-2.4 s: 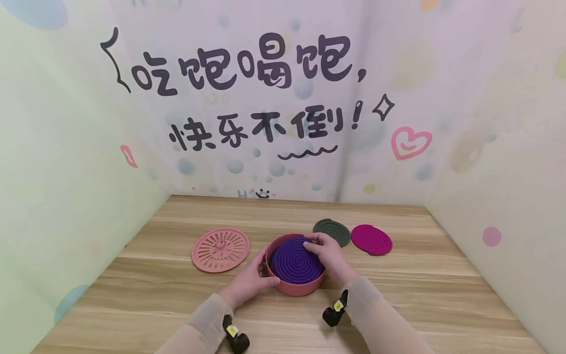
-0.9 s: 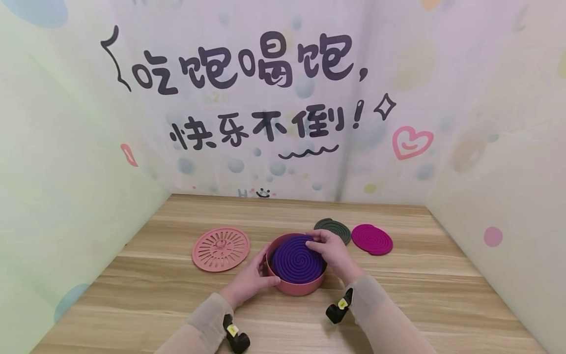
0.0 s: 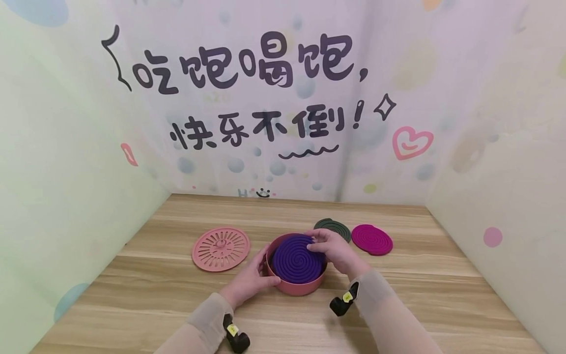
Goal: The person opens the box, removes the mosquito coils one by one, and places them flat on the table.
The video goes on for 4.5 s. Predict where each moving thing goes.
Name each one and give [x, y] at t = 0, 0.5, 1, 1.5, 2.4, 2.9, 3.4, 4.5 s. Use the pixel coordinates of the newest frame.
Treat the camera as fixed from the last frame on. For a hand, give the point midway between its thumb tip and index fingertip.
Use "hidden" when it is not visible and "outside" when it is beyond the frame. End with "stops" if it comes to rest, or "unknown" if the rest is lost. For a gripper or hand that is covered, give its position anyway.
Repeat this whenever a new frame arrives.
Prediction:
purple mosquito coil: [298, 258] [298, 258] [298, 258] [299, 256] [313, 248] [332, 243] [355, 241] [395, 236]
right hand: [305, 241] [306, 243] [309, 241] [310, 240] [324, 235] [343, 232] [365, 232] [410, 236]

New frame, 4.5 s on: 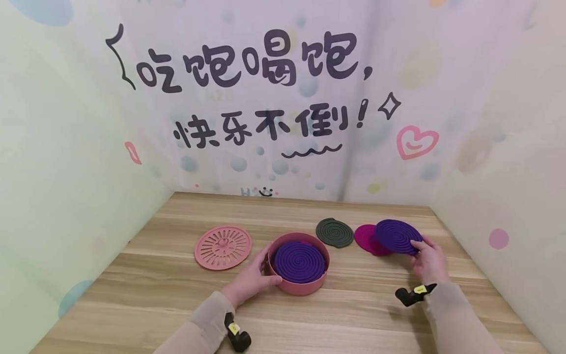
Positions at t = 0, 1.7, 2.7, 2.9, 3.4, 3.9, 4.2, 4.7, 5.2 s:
purple mosquito coil: [399, 237] hidden hidden [419, 247] stops

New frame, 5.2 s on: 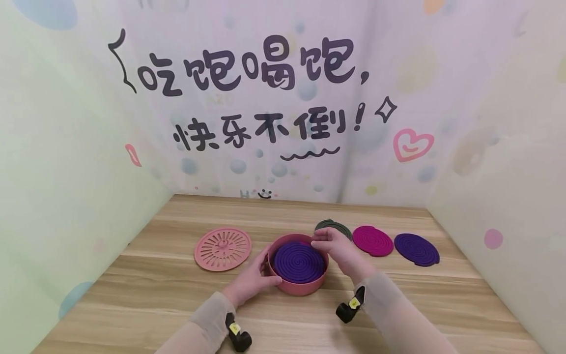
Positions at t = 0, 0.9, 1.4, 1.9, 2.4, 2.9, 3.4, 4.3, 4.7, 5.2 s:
right hand: [312, 238] [302, 247] [301, 248] [300, 249] [302, 245] [301, 248] [303, 244] stops

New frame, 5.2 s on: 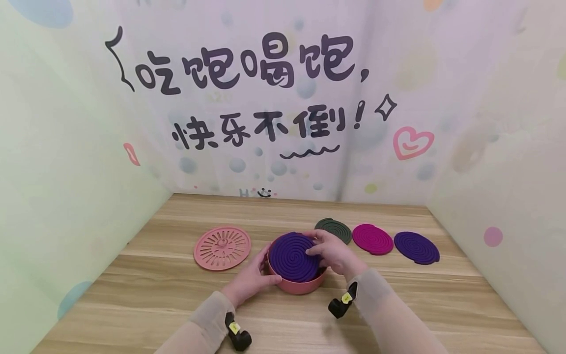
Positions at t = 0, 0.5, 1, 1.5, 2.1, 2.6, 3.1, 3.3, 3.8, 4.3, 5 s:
purple mosquito coil: [294, 257] [294, 257] [295, 255] [298, 251] [310, 246] [328, 246] [345, 249] [350, 251] [355, 257] [351, 264] [350, 268]
right hand: [303, 243] [305, 242] [305, 241] [310, 239] [323, 236] [339, 237] [356, 239] [362, 241] [366, 249] [361, 255] [362, 259]

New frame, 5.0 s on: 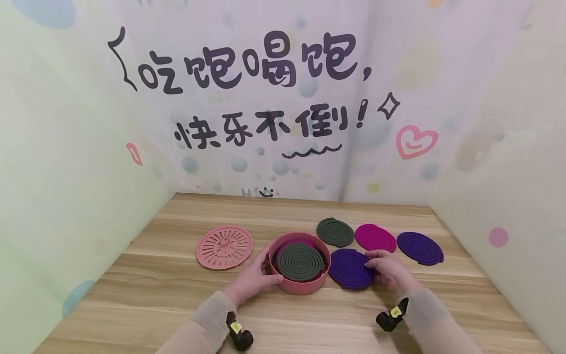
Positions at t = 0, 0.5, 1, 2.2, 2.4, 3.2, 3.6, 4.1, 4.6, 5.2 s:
right hand: [365, 260] [368, 257] [369, 256] [316, 239] [308, 240] [305, 244] [305, 245] [304, 245] [305, 244] [305, 241]

